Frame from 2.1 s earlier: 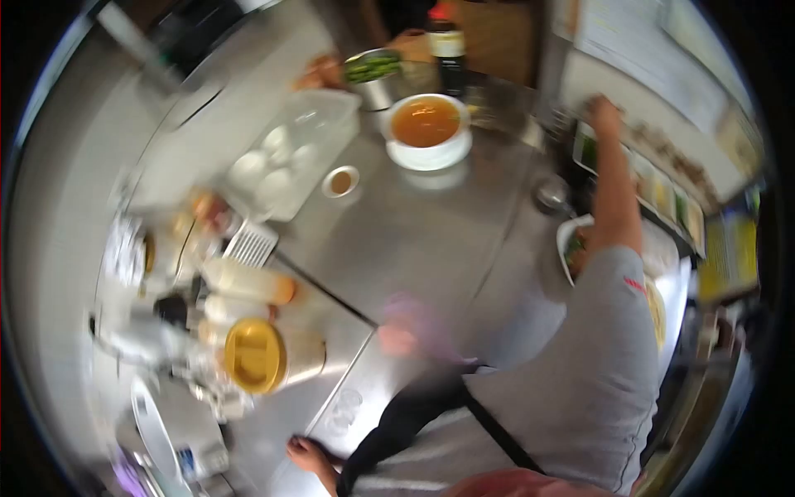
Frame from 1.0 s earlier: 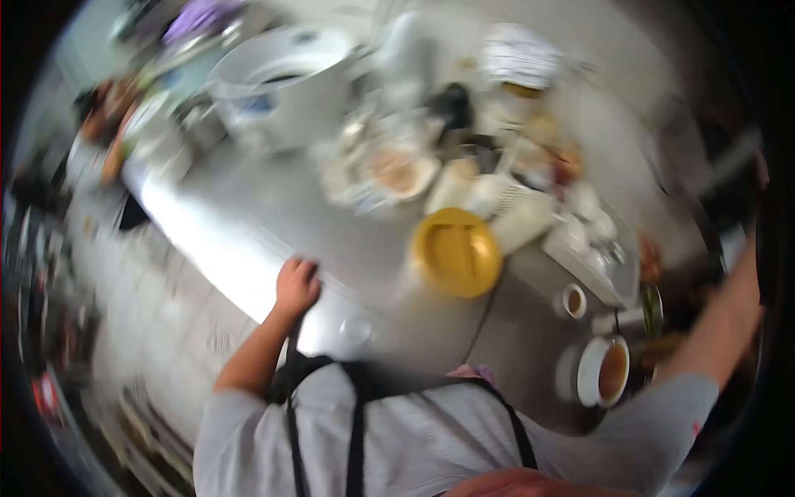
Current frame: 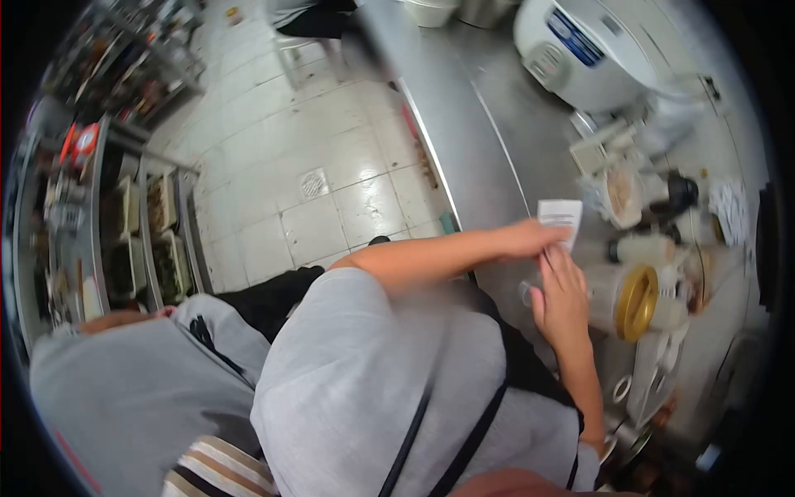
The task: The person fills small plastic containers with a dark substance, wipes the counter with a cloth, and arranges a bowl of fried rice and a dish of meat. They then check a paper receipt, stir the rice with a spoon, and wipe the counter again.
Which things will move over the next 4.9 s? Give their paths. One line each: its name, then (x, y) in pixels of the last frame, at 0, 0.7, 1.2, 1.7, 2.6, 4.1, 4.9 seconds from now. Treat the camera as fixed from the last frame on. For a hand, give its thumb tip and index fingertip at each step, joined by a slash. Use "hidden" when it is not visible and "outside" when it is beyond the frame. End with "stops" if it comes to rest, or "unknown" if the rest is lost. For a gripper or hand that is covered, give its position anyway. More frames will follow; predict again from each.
white paper receipt: (559, 221) (508, 195) (533, 202) (530, 214) (542, 191) (407, 108) (312, 130)
pink plastic storage bin: (411, 122) hidden hidden hidden hidden (393, 75) (351, 85)
left hand: (565, 230)/(564, 241) (528, 194)/(529, 203) (554, 200)/(549, 221) (555, 202)/(552, 225) (540, 169)/(551, 182) (390, 95)/(401, 97) (312, 112)/(317, 118)
right hand: (542, 293)/(550, 255) (551, 393)/(559, 390) (482, 388)/(487, 395) (488, 373)/(501, 379) unknown

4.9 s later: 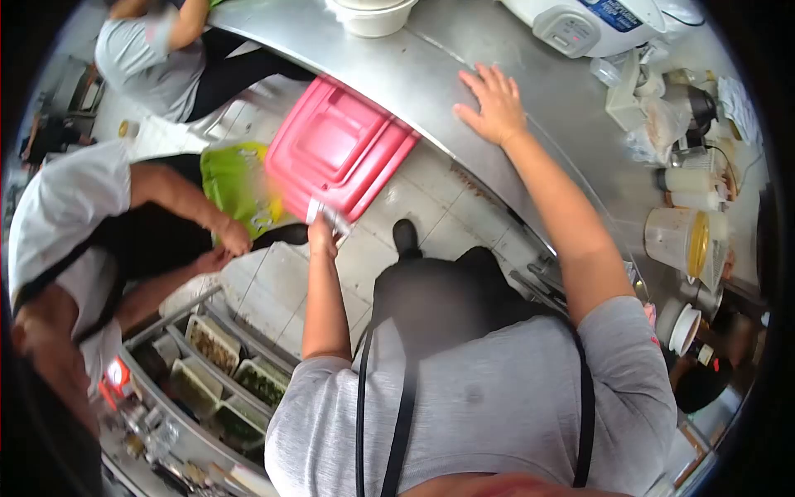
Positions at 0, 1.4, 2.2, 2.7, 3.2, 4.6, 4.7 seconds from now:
white paper receipt: (329, 217) (685, 241) (681, 202) (721, 175) hidden hidden hidden
pink plastic storage bin: (338, 149) (323, 161) stops
left hand: (322, 209)/(329, 207) (678, 247)/(682, 240) (676, 186)/(677, 171) (714, 164)/(729, 144) unknown
right hand: (460, 110)/(465, 77) (684, 261)/(684, 249) (681, 226)/(681, 215) (656, 282)/(659, 275) (647, 288)/(655, 288) stops

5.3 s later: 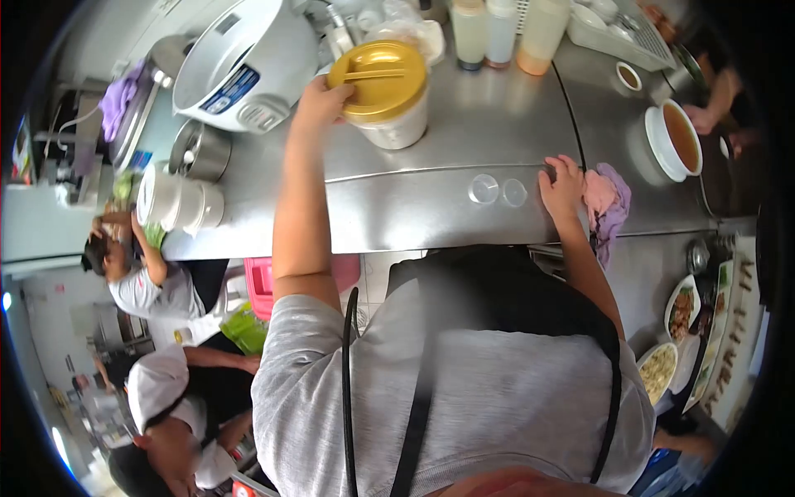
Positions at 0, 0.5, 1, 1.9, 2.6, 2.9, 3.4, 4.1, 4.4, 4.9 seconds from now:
plastic tub with yellow lid: (383, 91) (270, 155) (363, 96) (378, 86) stops
purple cloth: (614, 209) (619, 202) (603, 224) (429, 188) (214, 219) (214, 171) (240, 171) (231, 176) (302, 167) (221, 246)
pink cloth: (598, 195) (598, 177) (608, 179) (527, 116) stops
small clear plastic cup: (483, 189) (483, 189) (483, 189) (483, 189) (483, 189) (483, 189) (472, 200) (320, 130) stops
left hand: (355, 85)/(350, 83) (238, 167)/(241, 168) (322, 90)/(315, 98) (443, 185)/(453, 175) (222, 207)/(227, 197) (250, 154)/(249, 157) (264, 165)/(261, 169) (255, 167)/(249, 168) (317, 180)/(311, 173) (238, 240)/(231, 236)
right hand: (545, 175)/(551, 160) (577, 175)/(582, 160) (616, 189)/(623, 179) (451, 184)/(447, 165) (417, 165)/(413, 163) (442, 163)/(438, 156) (469, 218)/(465, 191) (319, 131)/(312, 123) (323, 166)/(310, 151) (400, 205)/(390, 193)

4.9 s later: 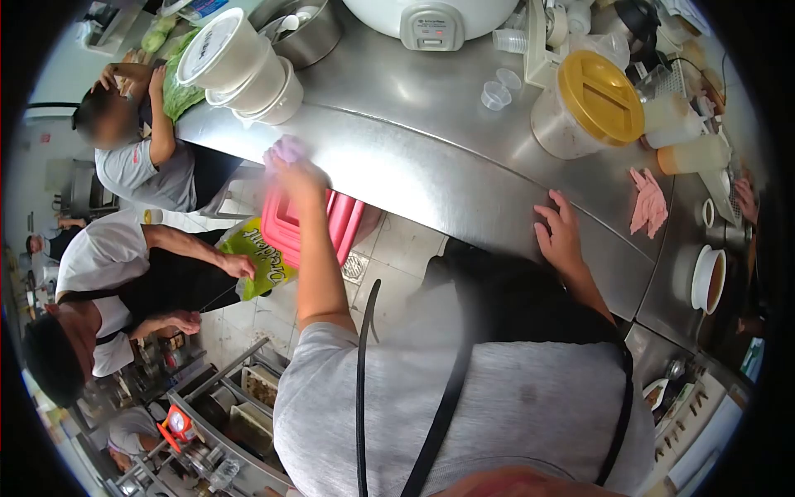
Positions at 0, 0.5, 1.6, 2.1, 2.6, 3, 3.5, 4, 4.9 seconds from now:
purple cloth: (286, 155) (499, 173) (594, 252) (630, 281) (645, 286) (645, 287) (642, 268) stops
left hand: (308, 156)/(297, 145) (504, 211)/(493, 202) (578, 264)/(583, 257) (619, 296)/(627, 286) (631, 302)/(637, 293) (632, 302)/(638, 293) (631, 283)/(633, 273) (634, 281)/(638, 272) (627, 283)/(633, 272)
right hand: (541, 225)/(540, 208) (555, 211)/(558, 198) (640, 366)/(643, 363) (635, 372)/(635, 370) (648, 357)/(648, 355) (648, 358)/(649, 356) (647, 360)/(648, 357) (647, 359)/(648, 356) (639, 361)/(640, 360)

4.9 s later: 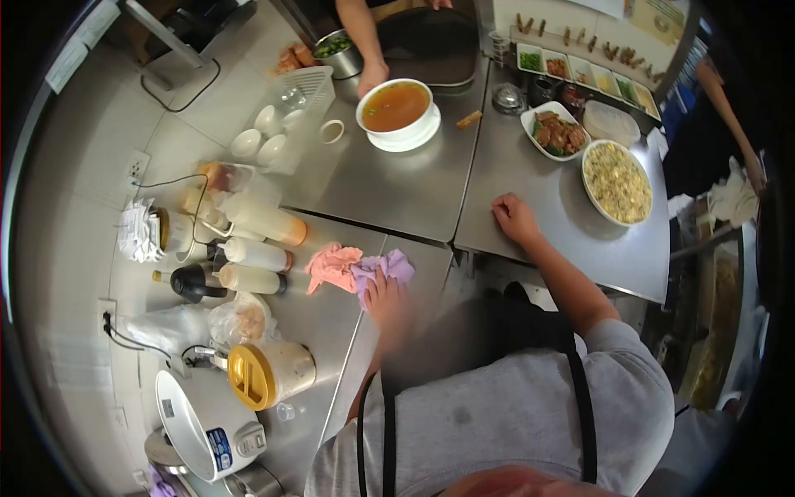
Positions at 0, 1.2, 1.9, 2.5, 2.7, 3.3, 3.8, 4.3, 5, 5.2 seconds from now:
purple cloth: (384, 272) (599, 234) (646, 234) (578, 214) (529, 244) (589, 205) (588, 213) (586, 220) (548, 237) (517, 247)
white bowl of fried rice: (616, 181) (616, 181) (611, 192) (510, 189) (501, 186) stops
left hand: (402, 287)/(392, 279) (586, 241)/(587, 226) (578, 189)/(573, 188) (476, 211)/(476, 210) (468, 208)/(468, 212) (259, 339)/(252, 332) (245, 494)/outside (243, 457)/(247, 458) (262, 376)/(264, 375) (265, 373)/(265, 372)
right hand: (498, 209)/(497, 206) (599, 233)/(590, 228) (656, 207)/(652, 197) (579, 220)/(572, 199) (545, 255)/(530, 244) (590, 189)/(587, 175) (577, 187)/(579, 168) (587, 200)/(585, 180) (554, 243)/(551, 225) (521, 267)/(514, 248)

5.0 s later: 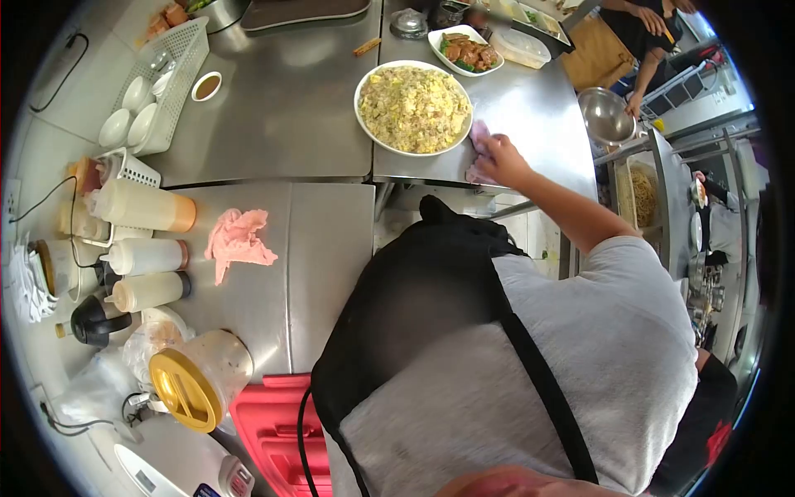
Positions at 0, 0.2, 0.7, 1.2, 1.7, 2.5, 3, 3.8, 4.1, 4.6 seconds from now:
purple cloth: (481, 152) (451, 166) (405, 171) (545, 137) (565, 105) (579, 107) stops
white bowl of fried rice: (414, 108) (414, 108) (414, 108) (414, 108) (414, 108) (414, 108) (418, 110) (445, 114) stops
white rice paddle: hidden hidden hidden hidden hidden (532, 63) (499, 116) (473, 80) (468, 70) (440, 79)
left hand: (208, 403)/(208, 400) (208, 398)/(208, 396) (206, 372)/(203, 370) (208, 319)/(202, 320) (128, 380)/(119, 374) (496, 111)/(489, 109) (369, 116)/(371, 122) (426, 144)/(417, 146) (426, 144)/(415, 143) (424, 144)/(410, 141)
right hand: (486, 158)/(480, 139) (458, 187)/(445, 168) (429, 191)/(411, 177) (547, 142)/(548, 124) (564, 111)/(567, 99) (524, 85)/(511, 89) (512, 145)/(500, 127) (504, 107)/(493, 92) (503, 94)/(487, 78) (478, 82)/(468, 79)

